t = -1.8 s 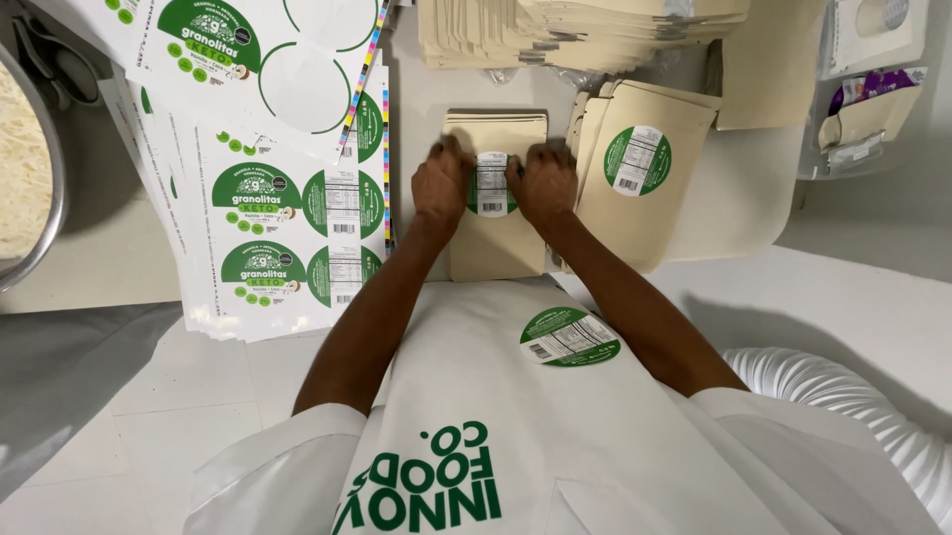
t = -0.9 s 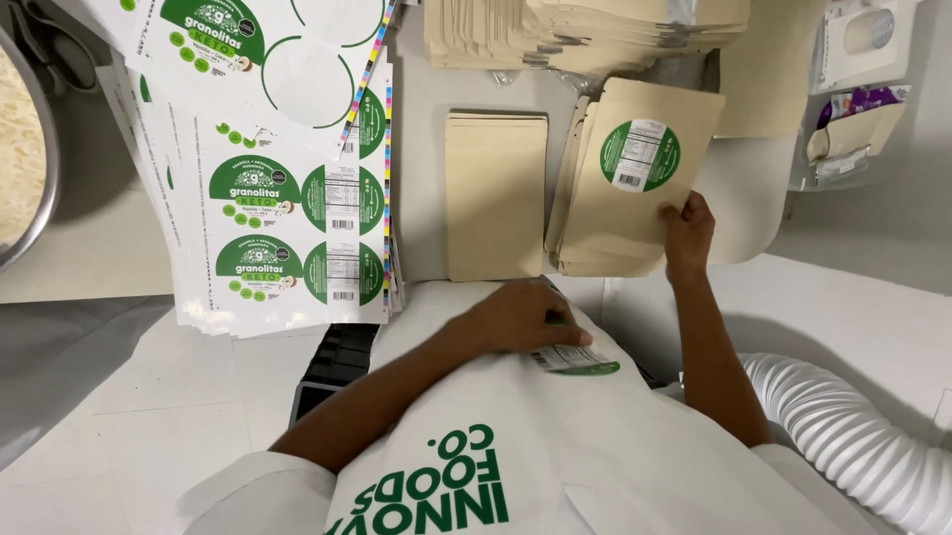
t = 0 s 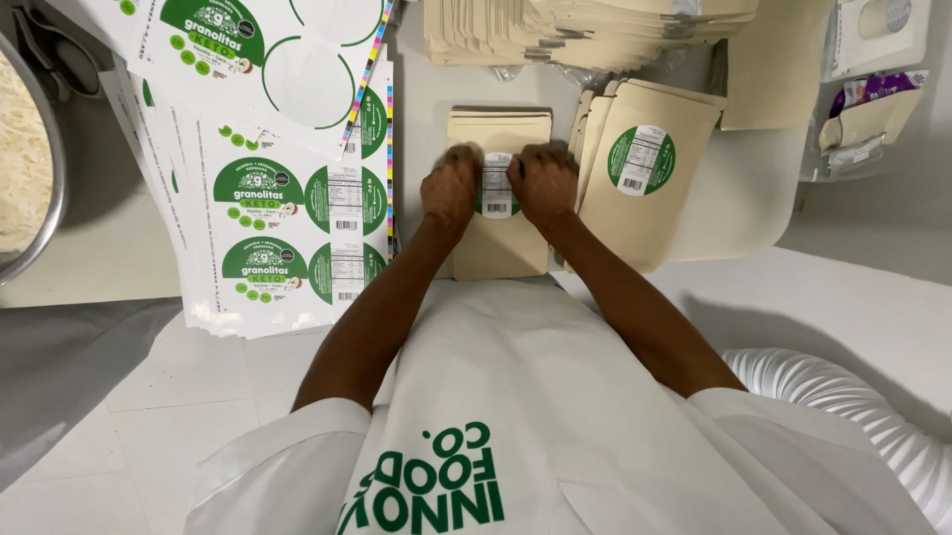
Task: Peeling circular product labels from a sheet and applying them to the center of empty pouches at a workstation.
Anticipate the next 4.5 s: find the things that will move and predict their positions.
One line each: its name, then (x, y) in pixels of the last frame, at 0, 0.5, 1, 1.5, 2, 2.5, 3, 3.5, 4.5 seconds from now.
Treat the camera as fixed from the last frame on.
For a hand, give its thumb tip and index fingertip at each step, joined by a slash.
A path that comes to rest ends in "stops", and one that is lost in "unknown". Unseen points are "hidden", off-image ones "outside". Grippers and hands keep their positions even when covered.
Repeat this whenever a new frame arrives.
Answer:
kraft paper pouch: (498, 198) (502, 206) (647, 175) (643, 181) stops
round green nutrition label: (497, 184) (500, 188) (650, 159) stops
round green nutrition label: (347, 273) (347, 273) (347, 273) (347, 273) (347, 273) (426, 227) (400, 220) (556, 337) (556, 337)
round green nutrition label: (345, 201) (345, 201) (345, 201) (345, 201) (345, 201) (394, 171) (401, 156) (430, 167) (410, 176)
round green nutrition label: (369, 126) (369, 126) (369, 126) (369, 126) (369, 126) (375, 71) (381, 77) (400, 85) (391, 77)
white sheet of green labels: (265, 49) (265, 49) (253, 10) (212, 57) (212, 57) hidden hidden hidden hidden
white sheet of green labels: (297, 205) (297, 205) (297, 205) (297, 205) (308, 215) (353, 192) (356, 206) (377, 208) (367, 216)
left hand: (469, 173)/(465, 163) (471, 148)/(473, 137) (356, 62)/(287, 5) (413, 169)/(369, 129) (402, 162)/(387, 141) (467, 266)/(453, 228) (356, 232)/(370, 232) (492, 294)/(477, 258) (365, 199)/(377, 192)
right hand: (514, 157)/(527, 161) (512, 225)/(539, 179) (678, 200)/(686, 192) (636, 169)/(652, 153) (460, 225)/(461, 221) (464, 228)/(454, 227) (476, 251)/(466, 239) (459, 209)/(452, 186) (450, 222)/(446, 216)

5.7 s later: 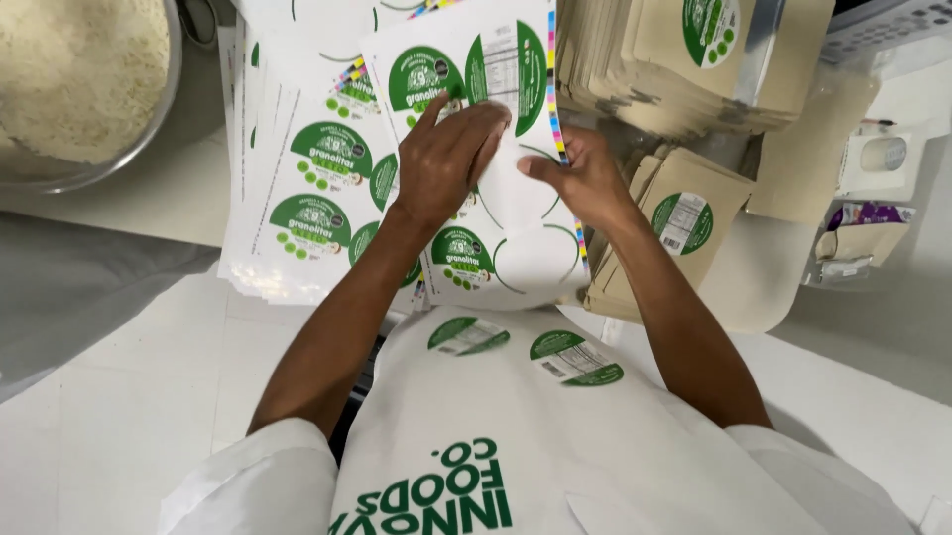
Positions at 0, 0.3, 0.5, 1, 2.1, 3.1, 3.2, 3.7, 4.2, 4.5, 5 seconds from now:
kraft paper pouch: (565, 212) (565, 212) (565, 212) (565, 212) (565, 212) (576, 210) (588, 213) (691, 239) stops
kraft paper pouch: hidden hidden hidden hidden hidden hidden hidden (555, 219) (555, 219) (555, 219) (580, 204)
round green nutrition label: (467, 336) (467, 336) (467, 336) (467, 336) (467, 336) (467, 336) (467, 336) (500, 242) (539, 209) (548, 207) (570, 196)
round green nutrition label: (506, 74) (514, 59) (512, 29) (277, 80) (550, 215) (563, 202) (582, 206) (694, 227) stops
white sheet of green labels: (479, 160) (486, 156) (486, 137) (437, 36) (364, 8) stops
left hand: (501, 126)/(506, 117) (515, 123)/(520, 110) (490, 91)/(495, 68) (234, 126)/(230, 118) (530, 194)/(518, 196) (530, 161)/(529, 146) (511, 183)/(506, 175) (514, 212)/(505, 207) (531, 182)/(524, 186) (520, 170)/(528, 148) (536, 148)/(534, 136)
right hand: (515, 161)/(517, 155) (522, 142)/(518, 124) (530, 134)/(527, 119) (506, 72)/(514, 83) (575, 201)/(577, 223) (595, 228)/(597, 220) (618, 229)/(621, 230) (650, 216)/(607, 232) (573, 185)/(573, 192) (564, 193)/(582, 181) (601, 231)/(599, 234)

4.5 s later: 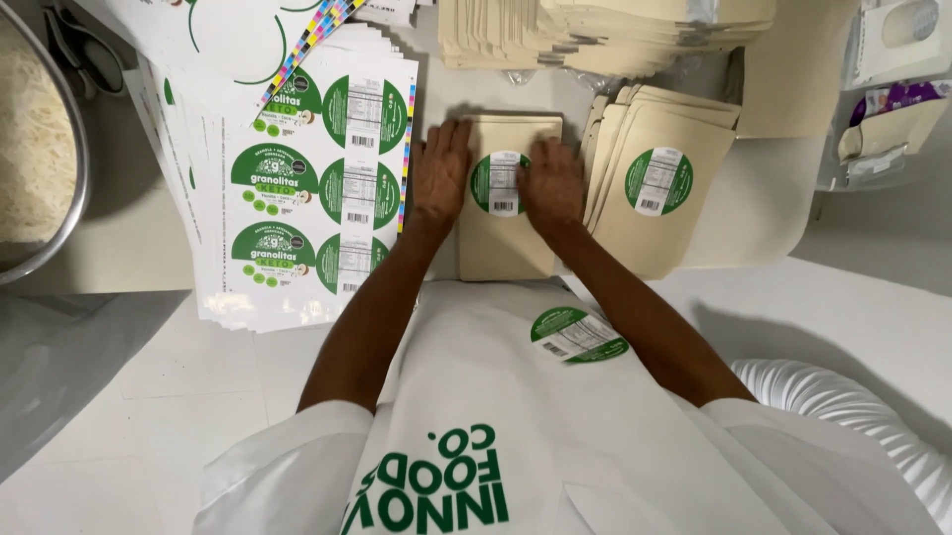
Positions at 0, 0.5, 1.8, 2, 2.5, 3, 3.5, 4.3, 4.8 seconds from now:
kraft paper pouch: (507, 199) (518, 184) (644, 176) (644, 176) (644, 176) hidden hidden hidden hidden
kraft paper pouch: hidden hidden (509, 192) (509, 192) (601, 172) (638, 190) stops
round green nutrition label: (579, 336) (579, 336) (503, 184) (506, 178) (597, 160) (637, 171) stops
round green nutrition label: (503, 183) (514, 173) (649, 156) (649, 156) (649, 156) hidden hidden hidden hidden
round green nutrition label: (353, 262) (353, 262) (353, 262) (353, 262) (353, 262) (403, 248) (438, 233) (546, 375) (546, 375)
round green nutrition label: (359, 192) (359, 192) (359, 192) (359, 192) (359, 192) (368, 170) (434, 150) (442, 150) (448, 145)
round green nutrition label: (364, 114) (364, 114) (364, 114) (364, 114) (364, 114) (359, 88) (386, 104) (385, 105) (380, 109)
white sheet of green labels: (317, 190) (317, 190) (317, 190) (317, 190) (318, 176) (348, 167) (392, 172) (395, 182) (396, 194)
left hand: (465, 149)/(468, 123) (463, 130)/(456, 118) (471, 154)/(463, 133) (467, 139)/(474, 118) (416, 156)/(377, 138) (414, 131)/(398, 118) (453, 263)/(451, 245) (476, 282)/(460, 253) (442, 221)/(441, 207)
right hand: (516, 164)/(534, 147) (563, 198)/(561, 201) (522, 158)/(548, 143) (474, 241)/(471, 201) (631, 190)/(646, 200) (457, 245)/(459, 232) (451, 258)/(445, 245) (455, 212)/(452, 197) (445, 234)/(439, 221)

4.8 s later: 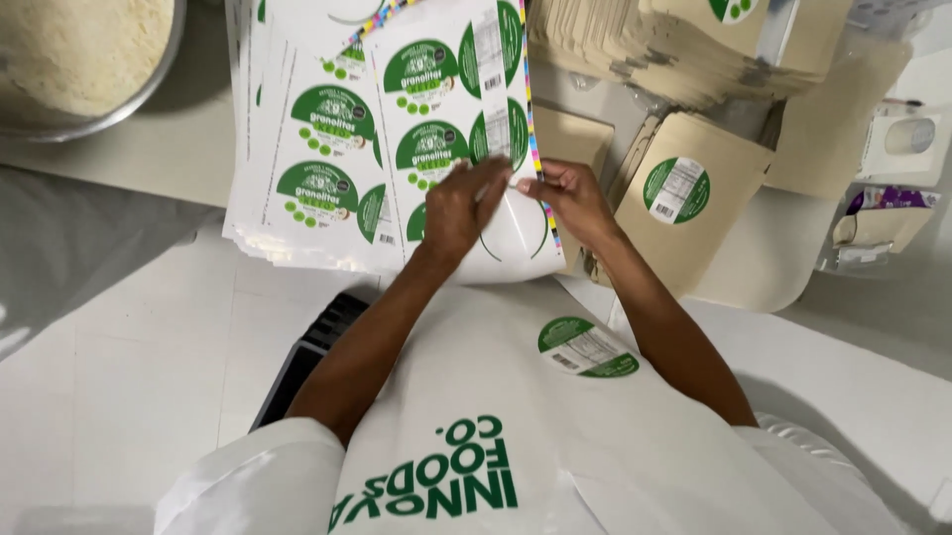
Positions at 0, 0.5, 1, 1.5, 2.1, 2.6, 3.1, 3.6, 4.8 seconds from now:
kraft paper pouch: (571, 149) (571, 149) (571, 149) (571, 149) (571, 149) (571, 149) (571, 149) (575, 170) (698, 193)
round green nutrition label: (498, 135) (470, 312) (468, 313) (468, 313) (468, 313) (468, 313) (468, 313) (468, 313) (541, 207)
round green nutrition label: (489, 51) (545, 65) (526, 25) outside (434, 46) (560, 186) (553, 170) (557, 172) (693, 179)
white sheet of green labels: (464, 149) (502, 145) (486, 108) (512, 19) outside stops
left hand: (511, 175)/(511, 164) (445, 317)/(458, 308) (533, 89)/(536, 44) outside (405, 99)/(411, 75) (540, 152)/(531, 162) (524, 151)/(524, 145) (540, 130)/(537, 119) (547, 154)/(541, 156)
right hand: (513, 186)/(509, 174) (564, 145)/(565, 141) (538, 98)/(536, 75) (586, 6)/outside outside/(483, 41) (588, 167)/(581, 191) (581, 149)/(591, 165) (554, 211)/(577, 171) (585, 170)/(578, 183)

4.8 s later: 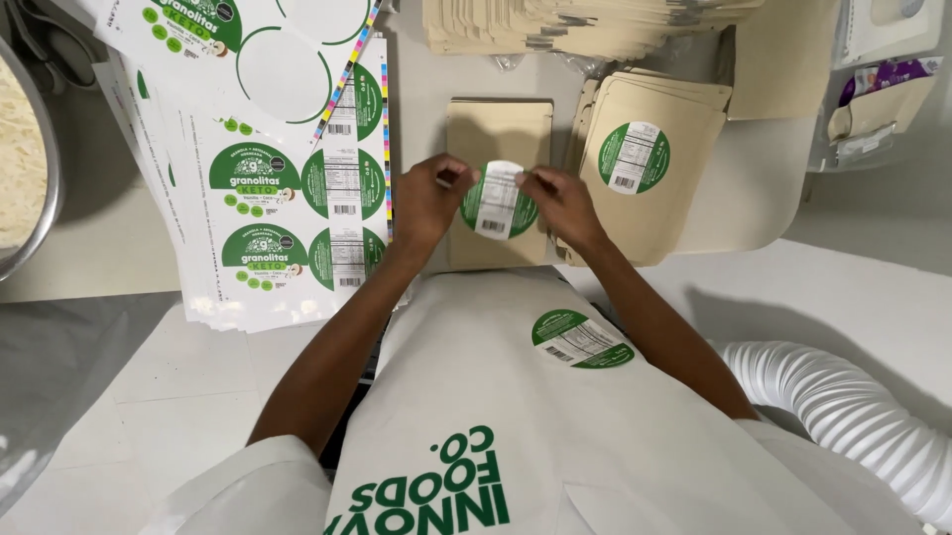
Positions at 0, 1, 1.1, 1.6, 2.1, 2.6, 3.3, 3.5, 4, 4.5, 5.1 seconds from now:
kraft paper pouch: (498, 181) (502, 185) (504, 181) (651, 168) (652, 169) (652, 169) (652, 169) hidden hidden hidden hidden
kraft paper pouch: hidden hidden hidden (499, 182) (499, 182) (499, 182) (535, 156) (637, 166) (631, 189) stops
round green nutrition label: (582, 339) (582, 339) (582, 339) (582, 340) (503, 178) (499, 168) (533, 142) (637, 150) (652, 157) stops
round green nutrition label: (498, 201) (497, 166) (499, 170) (655, 150) (651, 154) (651, 154) (651, 154) hidden hidden hidden hidden
round green nutrition label: (347, 257) (347, 257) (347, 257) (347, 257) (347, 257) (347, 257) (347, 257) (347, 257) (347, 257) (427, 221) (385, 214)
round green nutrition label: (342, 183) (342, 183) (342, 183) (342, 183) (342, 183) (342, 183) (342, 183) (342, 183) (342, 183) (396, 153) (414, 133)
round green nutrition label: (355, 104) (355, 104) (355, 104) (355, 104) (355, 104) (355, 104) (355, 104) (355, 104) (355, 104) (356, 81) (363, 73)
white sheet of green labels: (245, 42) (245, 42) (245, 42) (245, 42) (245, 42) (245, 42) (245, 42) (240, 28) (208, 51) hidden hidden
white sheet of green labels: (299, 186) (299, 186) (299, 186) (299, 186) (299, 186) (299, 186) (299, 186) (299, 186) (299, 179) (360, 167) (372, 162)
left hand: (475, 168)/(469, 170) (468, 118)/(459, 118) (465, 120)/(453, 112) (581, 316)/(573, 314) (479, 154)/(475, 168) (473, 143)/(463, 127) (409, 69)/(373, 25) (345, 71)/(295, 14) (383, 148)/(355, 134) (450, 215)/(437, 194) (339, 228)/(347, 219)
right hand: (519, 174)/(518, 186) (488, 230)/(482, 191) (513, 180)/(569, 124) (678, 181)/(704, 174) (534, 149)/(536, 176) (520, 140)/(542, 135) (569, 175)/(592, 192) (663, 190)/(670, 190) (620, 167)/(640, 150) (451, 240)/(453, 239) (482, 253)/(473, 241)

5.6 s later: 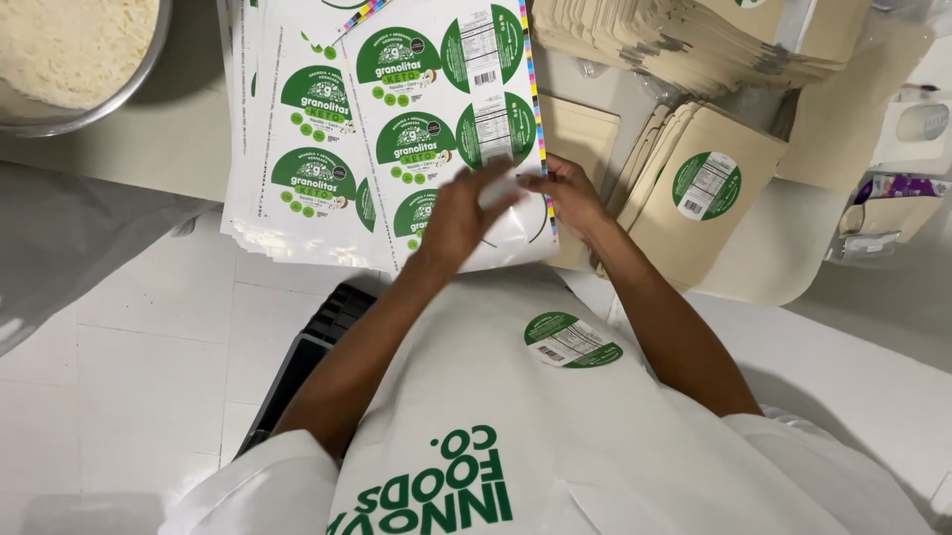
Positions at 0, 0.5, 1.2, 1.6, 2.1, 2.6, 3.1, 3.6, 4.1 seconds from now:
round green nutrition label: (495, 131) (465, 134) (455, 303) stops
round green nutrition label: (482, 49) (475, 33) (513, 23) outside outside (482, 82) (564, 177) (561, 159) (578, 154)
white sheet of green labels: (454, 146) (454, 140) (485, 121) (517, 99) outside outside stops
left hand: (527, 190)/(521, 156) (437, 130)/(442, 131) (513, 107)/(516, 37) (539, 66)/(548, 46) outside (479, 124)/(490, 115) (539, 150)/(532, 155) (533, 129)/(537, 114) (549, 107)/(543, 94)
right hand: (516, 183)/(515, 161) (521, 185)/(517, 166) (527, 114)/(526, 87) (554, 83)/(547, 67) outside (509, 58)/(501, 83) (589, 157)/(590, 187) (582, 138)/(610, 129) (599, 175)/(641, 152)

